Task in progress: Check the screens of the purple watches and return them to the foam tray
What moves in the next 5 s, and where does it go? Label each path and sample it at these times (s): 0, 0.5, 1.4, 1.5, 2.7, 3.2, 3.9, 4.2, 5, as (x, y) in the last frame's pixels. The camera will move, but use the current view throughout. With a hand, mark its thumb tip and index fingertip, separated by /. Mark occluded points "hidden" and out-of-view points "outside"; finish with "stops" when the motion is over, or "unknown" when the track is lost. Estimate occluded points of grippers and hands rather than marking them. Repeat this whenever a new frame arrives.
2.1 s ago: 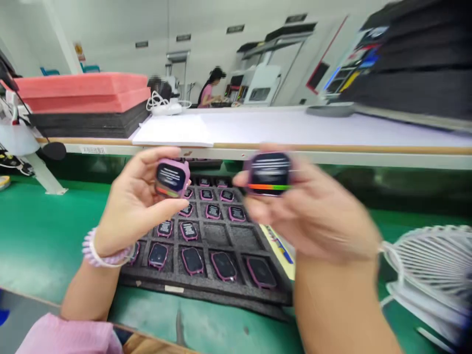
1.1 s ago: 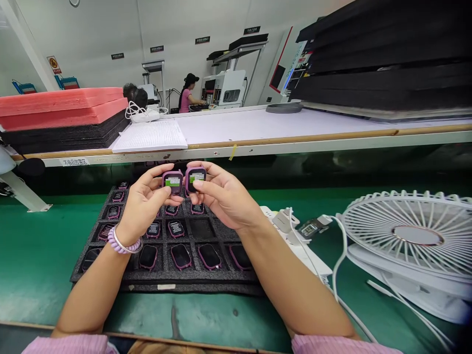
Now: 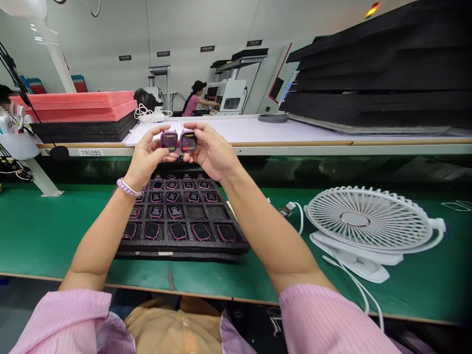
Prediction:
purple smartwatch: (170, 140) (157, 131) (159, 152) (159, 153) (158, 160) (164, 164) (172, 167) (172, 168) (174, 171)
purple smartwatch: (189, 141) (176, 132) (176, 152) (177, 152) (179, 160) (185, 163) (191, 167) stops
left hand: (171, 154)/(169, 130) (166, 146)/(158, 116) (167, 161)/(160, 138) (168, 161)/(160, 140) (156, 163)/(156, 145) unknown
right hand: (190, 133)/(185, 130) (176, 144)/(172, 118) (176, 161)/(172, 141) (176, 158)/(173, 142) (180, 165)/(176, 149) unknown

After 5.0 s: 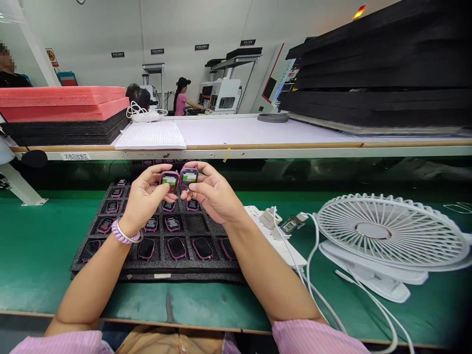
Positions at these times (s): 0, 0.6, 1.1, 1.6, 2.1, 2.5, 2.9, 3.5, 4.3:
purple smartwatch: (169, 181) (167, 183) (167, 179) (163, 181) (161, 176) (162, 174) (166, 176) (168, 176) (171, 176)
left hand: (174, 187)/(171, 167) (177, 183)/(171, 170) (174, 186)/(168, 164) (172, 178)/(166, 168) (171, 184)/(161, 163) (169, 188)/(161, 161) (172, 181)/(166, 164) (171, 187)/(168, 163) (175, 189)/(171, 162)
right hand: (188, 187)/(186, 167) (185, 178)/(186, 169) (184, 185)/(185, 168) (188, 174)/(184, 171) (184, 189)/(184, 164) (187, 180)/(184, 166) (190, 184)/(186, 167) (183, 188)/(188, 168) (185, 179)/(190, 170)

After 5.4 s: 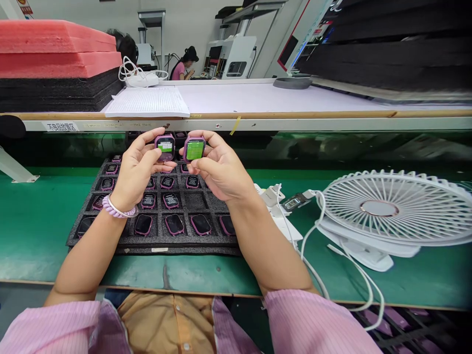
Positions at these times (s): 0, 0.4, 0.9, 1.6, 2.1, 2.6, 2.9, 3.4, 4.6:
purple smartwatch: (165, 148) (161, 153) (161, 151) (196, 199) stops
purple smartwatch: (195, 149) (195, 155) (191, 149) (240, 184) (220, 200) (207, 205) (207, 205) hidden hidden
purple smartwatch: (85, 226) (85, 226) (85, 226) (85, 226) (85, 226) (91, 227) (92, 230) (111, 186) (154, 154)
purple smartwatch: hidden hidden hidden hidden (116, 225) (113, 228) (114, 228) (141, 185) (175, 153)
left hand: (163, 150)/(164, 131) (169, 148)/(163, 138) (171, 167)/(160, 137) (205, 209)/(196, 190) (106, 221)/(102, 206) (98, 229)/(86, 225) (98, 235)/(96, 223) (123, 194)/(126, 171) (164, 157)/(161, 140)
right hand: (188, 163)/(191, 137) (194, 138)/(191, 143) (197, 146)/(189, 135) (236, 194)/(228, 169) (217, 206)/(210, 185) (122, 227)/(127, 221) (117, 233)/(118, 226) (137, 190)/(155, 183) (178, 156)/(170, 142)

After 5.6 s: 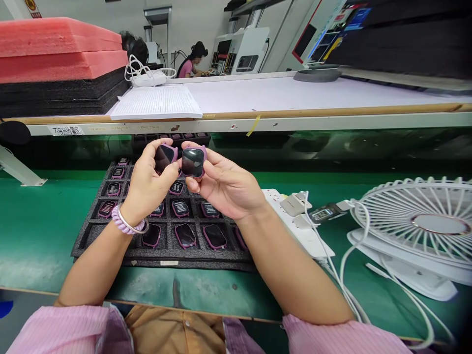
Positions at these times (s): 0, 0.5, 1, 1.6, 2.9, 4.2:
left hand: (180, 162)/(172, 143) (179, 163)/(172, 142) (171, 162)/(165, 138) (175, 163)/(171, 141) (179, 163)/(173, 143) (168, 150)/(170, 140)
right hand: (193, 164)/(185, 147) (192, 163)/(183, 147) (195, 162)/(185, 144) (195, 163)/(184, 146) (195, 168)/(184, 148) (201, 150)/(191, 144)

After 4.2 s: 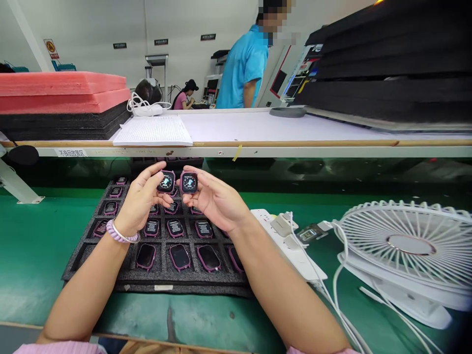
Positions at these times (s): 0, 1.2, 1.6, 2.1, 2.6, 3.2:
left hand: (163, 172)/(165, 163) (176, 188)/(170, 171) (174, 188)/(170, 170) (172, 180)/(173, 171) (174, 187)/(175, 173) (173, 187)/(174, 173)
right hand: (192, 173)/(184, 167) (188, 190)/(186, 169) (189, 190)/(186, 169) (192, 176)/(189, 170) (187, 184)/(188, 171) (187, 185)/(188, 171)

